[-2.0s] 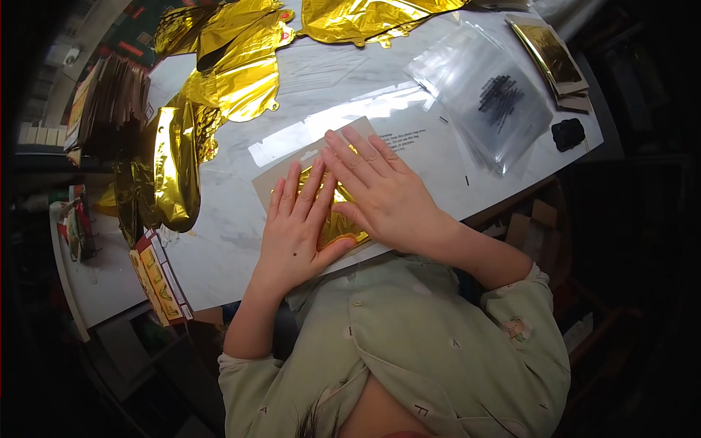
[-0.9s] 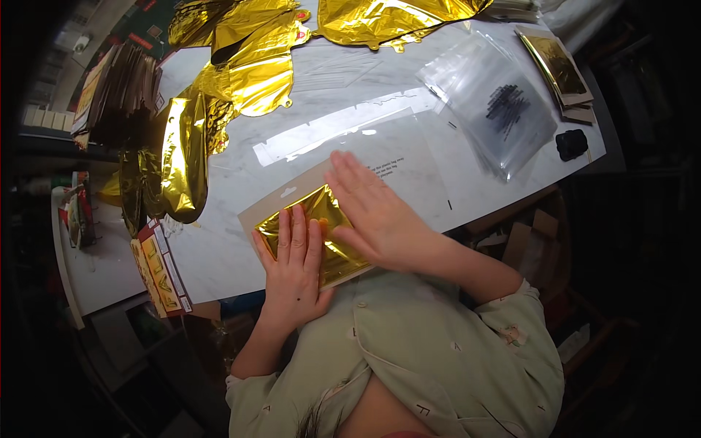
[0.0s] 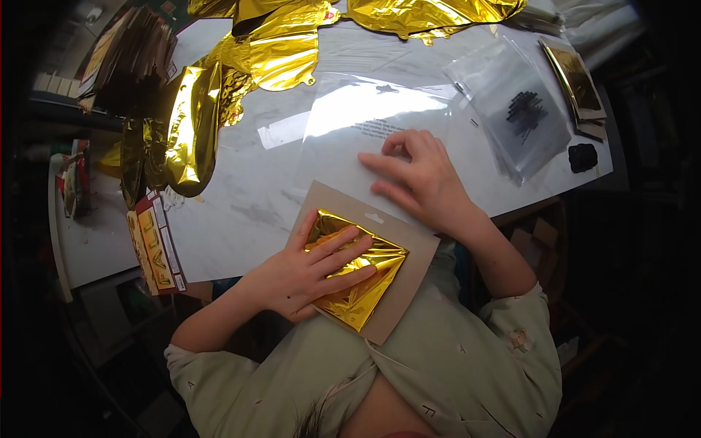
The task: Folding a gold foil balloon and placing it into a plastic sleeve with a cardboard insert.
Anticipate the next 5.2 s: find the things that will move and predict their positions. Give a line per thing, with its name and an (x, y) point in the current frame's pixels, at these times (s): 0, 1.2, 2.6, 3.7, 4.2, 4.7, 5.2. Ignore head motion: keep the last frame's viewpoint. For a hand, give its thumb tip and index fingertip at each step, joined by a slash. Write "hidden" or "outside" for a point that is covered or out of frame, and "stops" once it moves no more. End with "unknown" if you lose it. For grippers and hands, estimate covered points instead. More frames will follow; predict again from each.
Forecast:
folded gold foil balloon: (350, 266) (345, 239) (346, 239) (349, 236) (348, 216) (368, 184) (366, 175)
brown cardboard insert: (359, 261) (352, 234) (352, 231) (358, 231) (355, 211) (376, 182) (374, 171)
clear plastic sleeve: (378, 142) (373, 146) (376, 148) (383, 166) (388, 159) (385, 173) (381, 164)
left hand: (322, 300)/(374, 267) (319, 276)/(368, 238) (321, 277)/(369, 236) (326, 273)/(368, 259) (336, 280)/(357, 270) (365, 250)/(376, 236) (366, 245)/(370, 233)
right hand: (379, 190)/(367, 159) (386, 185)/(365, 174) (399, 218)/(387, 201) (385, 214)/(374, 200) (353, 206)/(327, 161) (353, 222)/(323, 182) (367, 126)/(360, 95)

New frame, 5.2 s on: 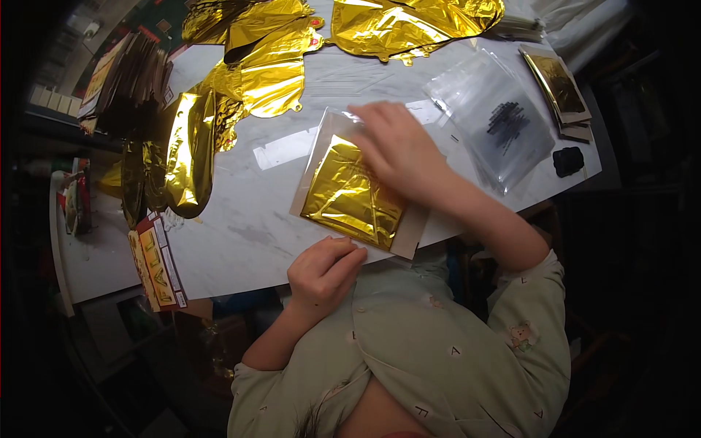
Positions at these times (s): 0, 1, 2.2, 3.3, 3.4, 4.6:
folded gold foil balloon: (355, 194) (358, 201) (338, 186) (321, 200) stops
brown cardboard insert: (363, 189) (367, 194) (345, 180) (319, 191) stops
clear plastic sleeve: (366, 184) (368, 192) (345, 180) (319, 191) stops
left hand: (357, 260)/(360, 249) (360, 272)/(354, 256) (356, 272)/(352, 245) (339, 253)/(336, 211) (340, 253)/(337, 207) (340, 247)/(339, 201)
right hand: (354, 147)/(346, 118) (388, 124)/(387, 133) (352, 236)/(342, 224) (397, 80)/(385, 59) (399, 81)/(387, 62) (385, 221)/(387, 213)

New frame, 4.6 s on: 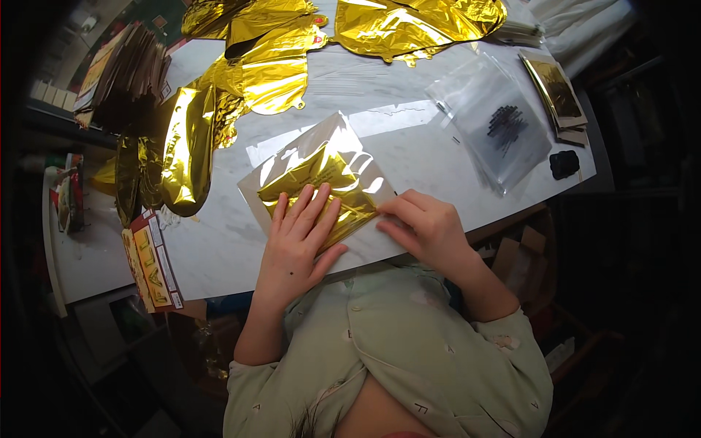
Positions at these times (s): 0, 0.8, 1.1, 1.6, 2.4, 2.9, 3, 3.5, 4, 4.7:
folded gold foil balloon: (318, 197) (320, 195) (321, 195) (325, 197) (332, 223) (334, 229) (336, 227) (333, 229) (555, 96) (557, 92)
brown cardboard insert: (317, 189) (320, 188) (321, 187) (325, 190) (332, 214) (334, 220) (336, 219) (337, 219) (560, 96) (561, 94)
clear plastic sleeve: (320, 192) (323, 190) (324, 190) (326, 192) (332, 214) (334, 218) (336, 217) (337, 216) (558, 94) (559, 92)
gold foil letter A balloon: (407, 25) (407, 25) (407, 25) (407, 25) (407, 25) (407, 25) (407, 25) (407, 25) (407, 25) (410, 10)
right hand: (386, 221)/(388, 213) (413, 230)/(416, 219) (408, 222)/(410, 215) (448, 271)/(443, 265) (401, 264)/(391, 241) (401, 246)/(409, 244) (406, 242)/(410, 240) (397, 263)/(376, 251) (574, 117)/(579, 110) (354, 57)/(366, 52)

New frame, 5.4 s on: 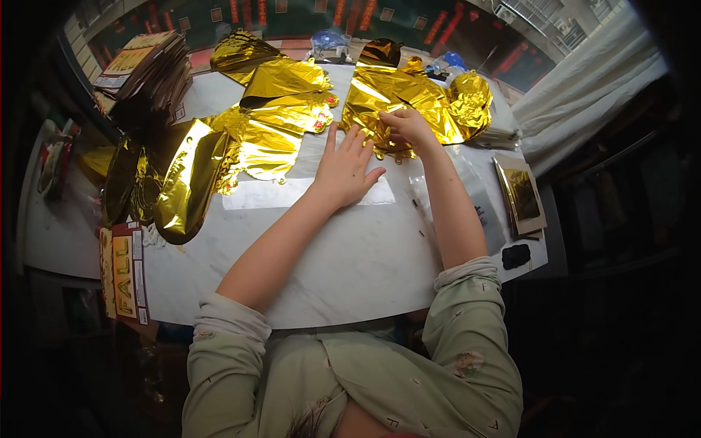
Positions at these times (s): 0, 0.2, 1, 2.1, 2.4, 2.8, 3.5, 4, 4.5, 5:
gold foil letter A balloon: (403, 107) (405, 105) (528, 86) (314, 240) stops
gold foil letter L balloon: (276, 123) (276, 123) (276, 123) (287, 115) (288, 116) (283, 102) (281, 104) (294, 88) (454, 7) (502, 79)
left hand: (386, 171)/(374, 139) (382, 170)/(371, 141) (380, 169)/(377, 137) (278, 176)/(273, 175) (272, 167)/(265, 166) (290, 152)/(288, 128) (297, 155)/(302, 149) (303, 163)/(290, 143) (303, 159)/(295, 141) (316, 153)/(299, 104)
right hand: (382, 115)/(385, 123) (426, 96)/(416, 99) (496, 153)/(497, 144) (334, 132)/(326, 129) (328, 122)/(328, 120) (317, 104)/(307, 100) (316, 116)/(314, 113) (312, 72)/(317, 74) outside (596, 50)/(565, 21)

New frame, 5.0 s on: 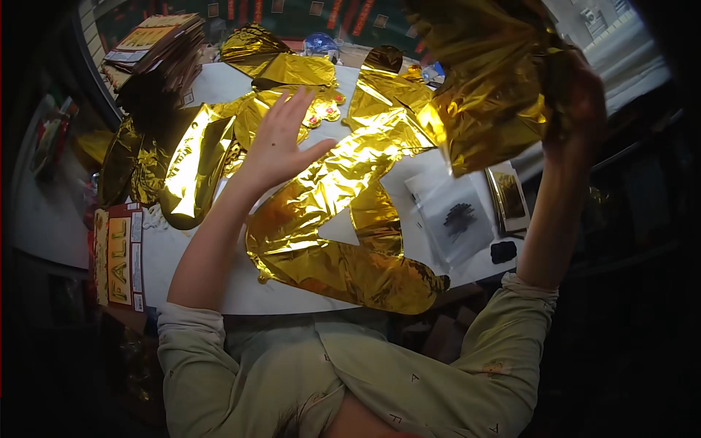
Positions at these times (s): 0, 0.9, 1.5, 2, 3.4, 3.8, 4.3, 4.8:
gold foil letter L balloon: (498, 88) (382, 182) (346, 227) (337, 227) (318, 227) stops
gold foil letter L balloon: (197, 162) (197, 162) (197, 162) (197, 162) (160, 129) (175, 134) (236, 142) (230, 137)
left hand: (323, 145)/(310, 98) (257, 199)/(270, 188) (256, 267)/(274, 246) (251, 283)/(263, 245) (120, 131)/(115, 133) (143, 131)/(143, 124) (259, 167)/(229, 171) (115, 144)/(105, 152)
right hand: (579, 67)/(555, 43) (499, 198)/(508, 167) (444, 234)/(438, 233) (439, 234)/(433, 234) (244, 168)/(242, 148) (225, 142)/(229, 142) (246, 138)/(252, 149) (323, 99)/(317, 111)

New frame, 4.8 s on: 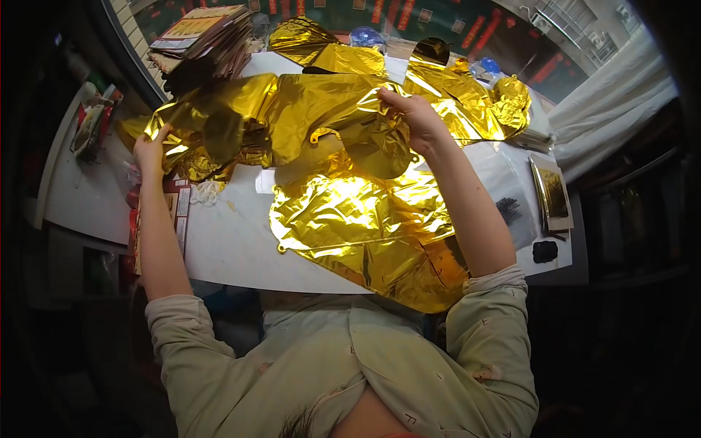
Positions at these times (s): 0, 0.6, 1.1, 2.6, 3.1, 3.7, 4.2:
gold foil letter L balloon: (290, 120) (353, 102) (429, 209) (393, 223) (385, 221) (396, 220) (412, 215)
left hand: (174, 122)/(163, 129) (258, 119)/(257, 95) (306, 105)/(346, 82) (272, 217)/(270, 193) (266, 213)/(262, 191) (276, 212)/(272, 197) (294, 233)/(299, 225)
right hand: (381, 88)/(376, 100) (373, 63)/(361, 63) (529, 99)/(499, 87) (444, 195)/(452, 182) (444, 195)/(451, 185) (441, 193)/(449, 185) (440, 297)/(443, 266)

